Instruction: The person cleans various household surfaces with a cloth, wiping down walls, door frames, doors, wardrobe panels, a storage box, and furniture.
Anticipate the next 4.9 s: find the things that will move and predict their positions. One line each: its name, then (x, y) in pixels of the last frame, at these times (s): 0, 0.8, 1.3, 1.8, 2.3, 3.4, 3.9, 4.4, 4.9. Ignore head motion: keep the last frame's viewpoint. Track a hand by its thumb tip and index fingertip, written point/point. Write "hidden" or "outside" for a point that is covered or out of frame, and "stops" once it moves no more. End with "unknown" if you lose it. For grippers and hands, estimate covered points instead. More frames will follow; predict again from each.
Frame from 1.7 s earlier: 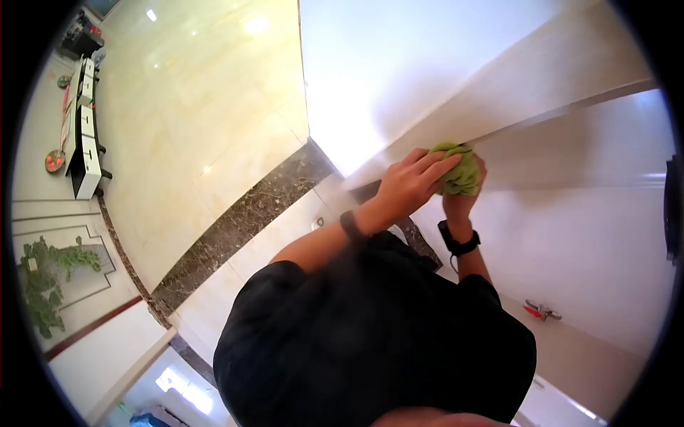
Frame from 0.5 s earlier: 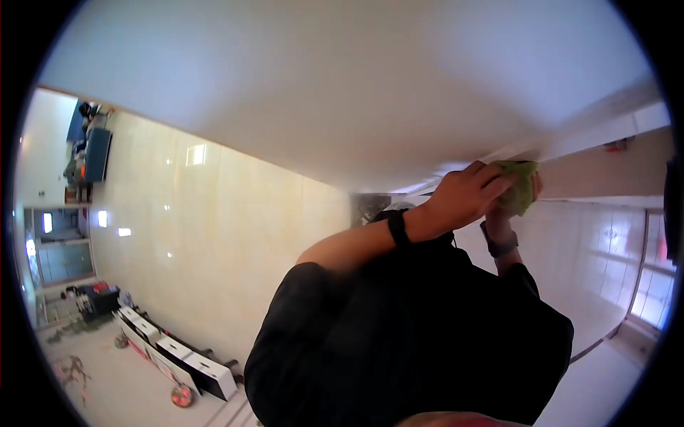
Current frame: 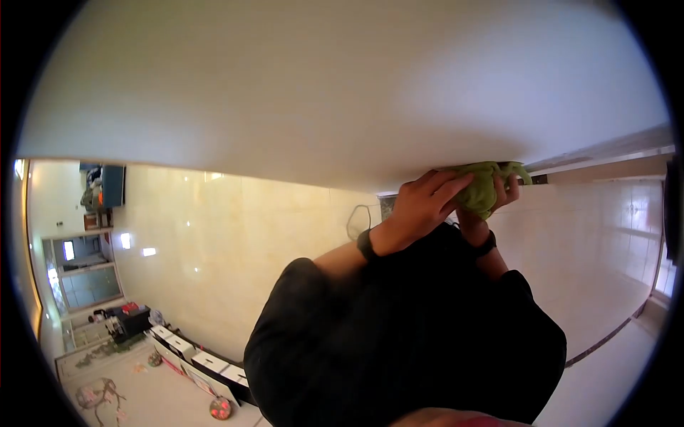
green cloth: (481, 187) (470, 178) (503, 176) (420, 190) (382, 186) (520, 199) (388, 197) (270, 204) (265, 207)
left hand: (456, 202)/(469, 175) (448, 185)/(458, 162) (477, 182)/(491, 154) (403, 196)/(405, 176) (380, 186)/(349, 170) (504, 204)/(521, 188) (375, 209)/(376, 184) (277, 212)/(249, 188) (267, 217)/(244, 191)
right hand: (462, 176)/(492, 173) (452, 170)/(484, 162) (481, 163)/(517, 152) (412, 192)/(433, 173) (390, 189)/(390, 163) (508, 191)/(524, 185) (380, 194)/(395, 180) (276, 199)/(269, 190) (274, 206)/(258, 195)

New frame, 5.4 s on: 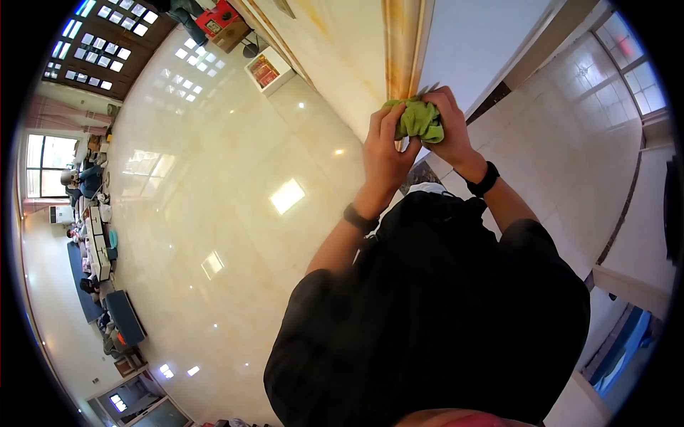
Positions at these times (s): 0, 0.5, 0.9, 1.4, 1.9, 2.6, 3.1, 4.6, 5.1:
green cloth: (419, 120) (420, 111) (431, 85) (421, 123) (483, 217) (590, 338) (600, 365) outside outside
left hand: (415, 135)/(401, 105) (418, 127)/(400, 92) (430, 100)/(405, 54) (419, 127)/(407, 108) (477, 226)/(473, 209) (585, 339)/(593, 333) (598, 364)/(604, 363) outside (573, 424)/outside
right hand: (416, 127)/(423, 100) (406, 114)/(424, 88) (409, 85)/(434, 55) (409, 124)/(422, 101) (485, 230)/(490, 209) (582, 349)/(595, 339) (597, 366)/(604, 367) outside (572, 426)/outside

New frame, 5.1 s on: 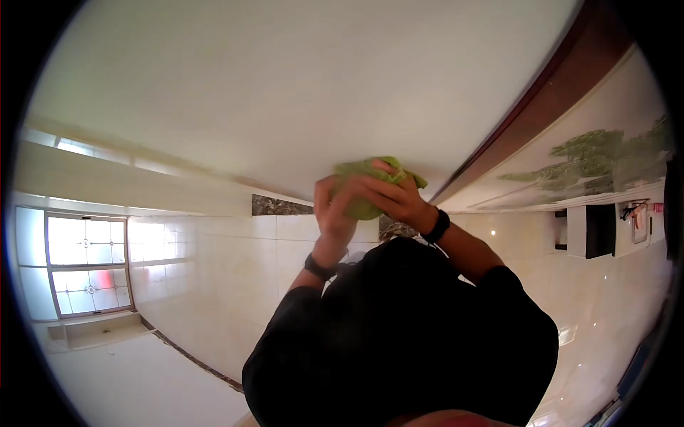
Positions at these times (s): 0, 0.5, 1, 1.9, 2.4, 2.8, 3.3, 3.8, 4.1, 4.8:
green cloth: (367, 184) (417, 186) (325, 187) (477, 196) (530, 189) (602, 187) (621, 194) (598, 198) (628, 191) (605, 197)
left hand: (356, 191)/(354, 175) (402, 198)/(420, 183) (317, 191)/(308, 179) (450, 214)/(476, 183) (513, 196)/(536, 172) (591, 193)/(618, 180) (615, 199)/(631, 184) (592, 201)/(606, 182) (616, 195)/(635, 177) (594, 193)/(603, 179)
right hand: (367, 193)/(358, 185) (410, 188)/(420, 184) (327, 196)/(316, 187) (461, 201)/(477, 191) (529, 186)/(537, 175) (590, 182)/(608, 177) (611, 191)/(624, 184) (587, 199)/(599, 187) (621, 192)/(634, 182) (607, 198)/(613, 185)

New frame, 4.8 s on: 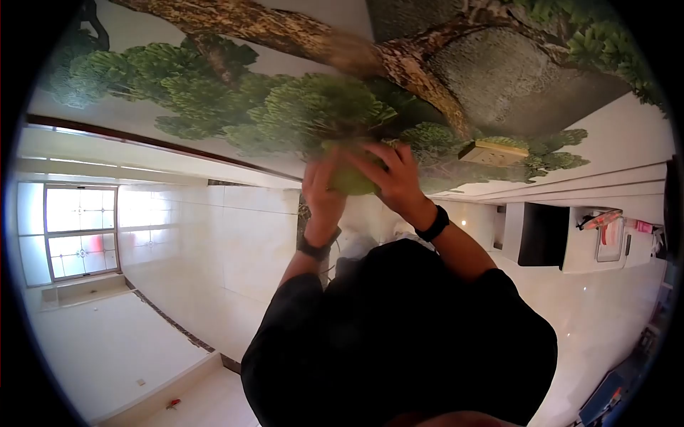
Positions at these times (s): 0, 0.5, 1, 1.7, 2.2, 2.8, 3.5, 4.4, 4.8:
green cloth: (352, 171) (441, 163) (301, 161) (331, 178) (434, 186) (591, 199) (577, 192) (541, 195) (582, 203)
left hand: (340, 167)/(336, 146) (424, 169)/(440, 142) (291, 164)/(282, 139) (314, 177)/(321, 160) (417, 181)/(432, 168) (579, 192)/(598, 188) (560, 188)/(583, 174) (532, 199)/(547, 187) (576, 199)/(593, 194)
right hand: (365, 174)/(350, 153) (437, 162)/(447, 145) (312, 161)/(296, 146) (347, 184)/(328, 165) (442, 194)/(438, 173) (583, 193)/(599, 188) (571, 192)/(586, 180) (542, 194)/(547, 184) (578, 198)/(591, 187)

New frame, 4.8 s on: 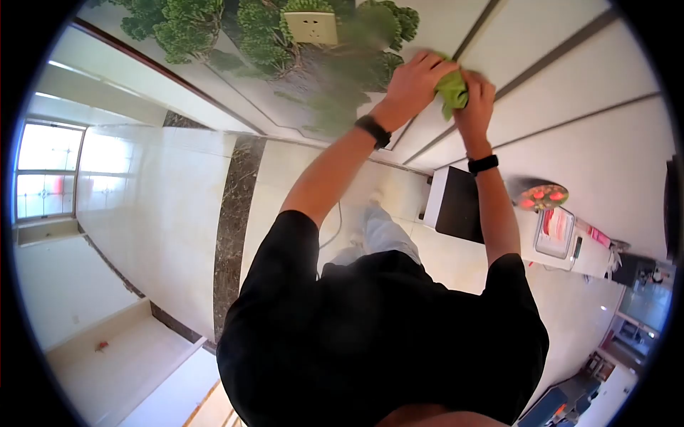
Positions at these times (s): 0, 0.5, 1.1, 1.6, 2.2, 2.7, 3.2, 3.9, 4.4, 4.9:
green cloth: (452, 89) (528, 121) (489, 166) (460, 222) (473, 205) (453, 208) (478, 201) (460, 205) (470, 223) (463, 225)
left hand: (437, 78)/(456, 68) (521, 114)/(540, 108) (481, 165)/(489, 156) (453, 226)/(459, 214) (467, 206)/(475, 197) (445, 208)/(452, 199) (472, 201)/(479, 194) (454, 207)/(461, 198) (466, 222)/(472, 215) (457, 226)/(462, 217)
right hand: (457, 94)/(462, 71) (523, 122)/(537, 110) (492, 175)/(493, 162) (464, 227)/(463, 217) (472, 213)/(478, 200) (453, 214)/(457, 202) (477, 209)/(483, 199) (462, 212)/(465, 203) (468, 232)/(473, 222) (467, 233)/(469, 220)

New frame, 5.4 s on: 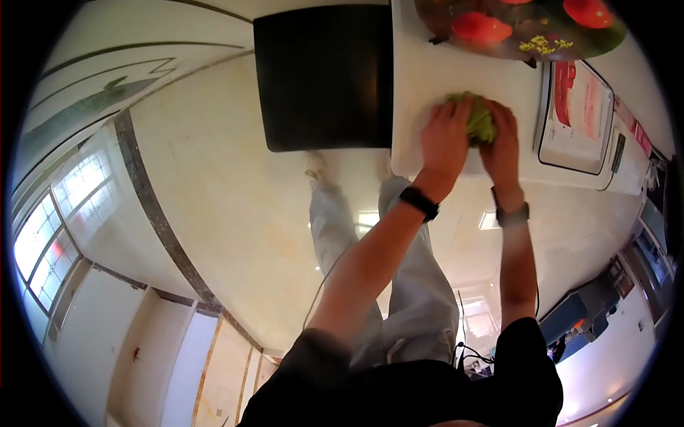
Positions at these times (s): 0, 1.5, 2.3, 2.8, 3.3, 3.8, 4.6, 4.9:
green cloth: (478, 120) (430, 183) hidden hidden hidden hidden hidden hidden
left hand: (461, 130)/(469, 99) (416, 188)/(420, 167) unknown
right hand: (483, 135)/(486, 98) (429, 192)/(434, 169) unknown

